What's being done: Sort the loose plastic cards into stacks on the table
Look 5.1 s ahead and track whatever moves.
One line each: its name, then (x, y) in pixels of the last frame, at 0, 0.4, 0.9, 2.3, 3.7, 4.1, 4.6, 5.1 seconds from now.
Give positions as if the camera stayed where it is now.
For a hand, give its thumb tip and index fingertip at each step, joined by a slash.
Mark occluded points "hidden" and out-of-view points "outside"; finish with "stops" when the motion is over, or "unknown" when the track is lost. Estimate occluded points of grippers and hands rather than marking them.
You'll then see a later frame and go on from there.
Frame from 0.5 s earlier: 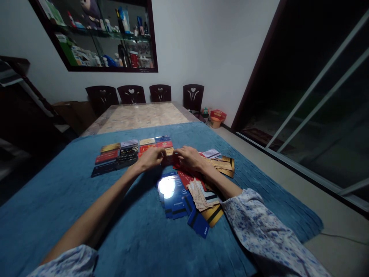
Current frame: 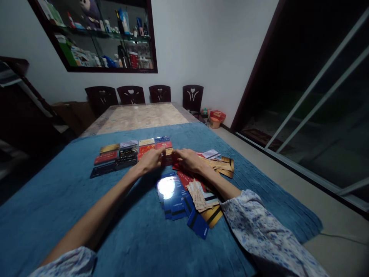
red plastic cards: (168, 160) (170, 161) (171, 159) (164, 143) (163, 142) (163, 143) stops
left hand: (161, 160)/(165, 157) (162, 161)/(166, 158) (166, 166)/(166, 159) (161, 150)/(163, 146) (157, 149)/(159, 148) (157, 150)/(159, 149) (158, 150)/(159, 149) (162, 145)/(161, 147)
right hand: (179, 160)/(173, 154) (181, 162)/(174, 155) (181, 164)/(174, 154) (176, 149)/(173, 143) (170, 147)/(169, 145) (171, 146)/(168, 145) (173, 146)/(170, 146) (179, 144)/(172, 143)

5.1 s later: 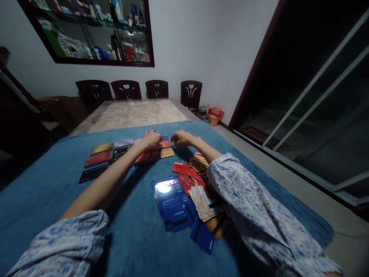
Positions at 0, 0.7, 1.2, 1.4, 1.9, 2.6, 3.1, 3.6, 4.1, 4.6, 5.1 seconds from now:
left hand: (159, 145)/(158, 146) (173, 152)/(177, 155) (194, 158)/(197, 156) (196, 159)/(199, 158) (190, 163)/(198, 163) (188, 163)/(198, 164) (191, 157)/(195, 157) (194, 157)/(197, 151) (190, 157)/(196, 152) (191, 157)/(196, 152) (192, 159)/(195, 152)
right hand: (178, 143)/(171, 142) (199, 150)/(195, 151) (205, 160)/(203, 159) (204, 164)/(204, 161) (203, 166)/(202, 165) (205, 165)/(204, 165) (208, 155)/(206, 157) (209, 153)/(205, 154) (209, 160)/(202, 152) (207, 160)/(202, 149) (204, 161)/(201, 149)

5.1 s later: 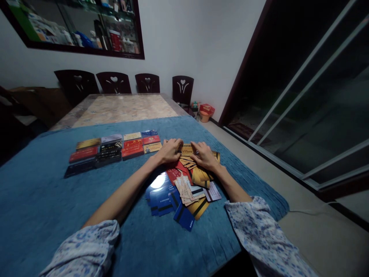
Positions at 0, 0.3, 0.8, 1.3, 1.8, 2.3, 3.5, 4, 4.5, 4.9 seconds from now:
gold plastic cards: (187, 150) (186, 150) (185, 149) (178, 148) (163, 145) (157, 146) (154, 147) (155, 147) (152, 147) (152, 147)
left hand: (179, 153)/(182, 147) (179, 154)/(182, 147) (176, 155)/(179, 149) (171, 154)/(172, 148) (156, 152)/(157, 148) (149, 152)/(150, 148) (146, 154)/(148, 150) (148, 151)/(150, 150) (146, 153)/(150, 152) (153, 149)/(155, 148)
right hand: (191, 155)/(189, 143) (191, 155)/(188, 143) (189, 154)/(186, 144) (184, 153)/(182, 144) (171, 150)/(168, 144) (163, 151)/(161, 144) (159, 151)/(157, 146) (159, 150)/(157, 147) (164, 148)/(160, 143) (180, 142)/(176, 142)

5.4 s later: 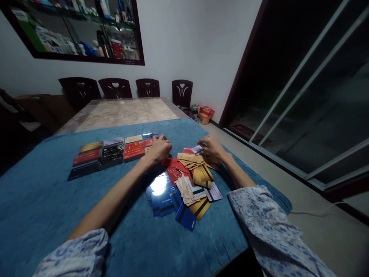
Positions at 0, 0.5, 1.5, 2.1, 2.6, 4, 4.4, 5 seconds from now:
left hand: (167, 150)/(168, 155) (186, 153)/(187, 156) (188, 152)/(188, 154) (192, 154)/(191, 154) (188, 152)/(190, 153) (185, 145)/(186, 148) (183, 146)/(189, 143) (183, 148)/(188, 143)

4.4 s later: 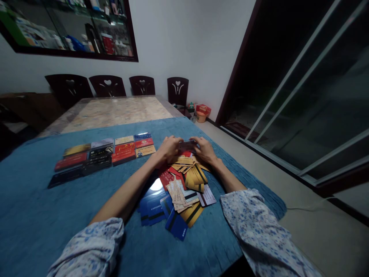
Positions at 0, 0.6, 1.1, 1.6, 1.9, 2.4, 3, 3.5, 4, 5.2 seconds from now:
lavender plastic cards: (186, 145) (185, 148) (183, 148) (182, 147) (180, 148) (172, 152) (149, 157) (112, 156) (79, 151) (78, 144)
left hand: (176, 147)/(183, 144) (176, 149)/(182, 144) (176, 151)/(181, 145) (176, 153)/(180, 146) (175, 153)/(178, 146) (169, 156)/(171, 150) (154, 159)/(155, 155) (130, 159)/(133, 153) (106, 156)/(111, 149) (94, 152)/(99, 149)
right hand: (193, 145)/(189, 140) (192, 149)/(187, 143) (189, 151)/(186, 142) (187, 153)/(186, 142) (186, 153)/(185, 143) (181, 155)/(180, 146) (168, 157)/(165, 148) (146, 156)/(145, 148) (124, 152)/(123, 144) (111, 148)/(112, 144)

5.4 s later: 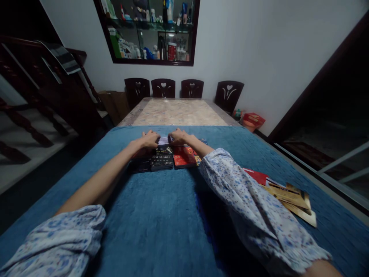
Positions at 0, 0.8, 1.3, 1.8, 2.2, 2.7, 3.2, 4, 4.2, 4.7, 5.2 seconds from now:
left hand: (156, 146)/(159, 144) (153, 146)/(163, 141) (156, 145)/(163, 142) (161, 141)/(163, 141) (167, 142)/(169, 145) (182, 156)/(184, 159) (200, 169)/(204, 170) (243, 185)/(244, 184) (249, 190)/(252, 188) (238, 189)/(238, 188) (239, 188)/(239, 190)
right hand: (170, 145)/(170, 142) (170, 144)/(165, 139) (169, 144)/(166, 141) (169, 144)/(167, 140) (178, 143)/(177, 145) (195, 152)/(192, 154) (219, 165)/(216, 166) (256, 182)/(254, 181) (260, 191)/(256, 187) (256, 192)/(249, 189) (256, 193)/(249, 186)

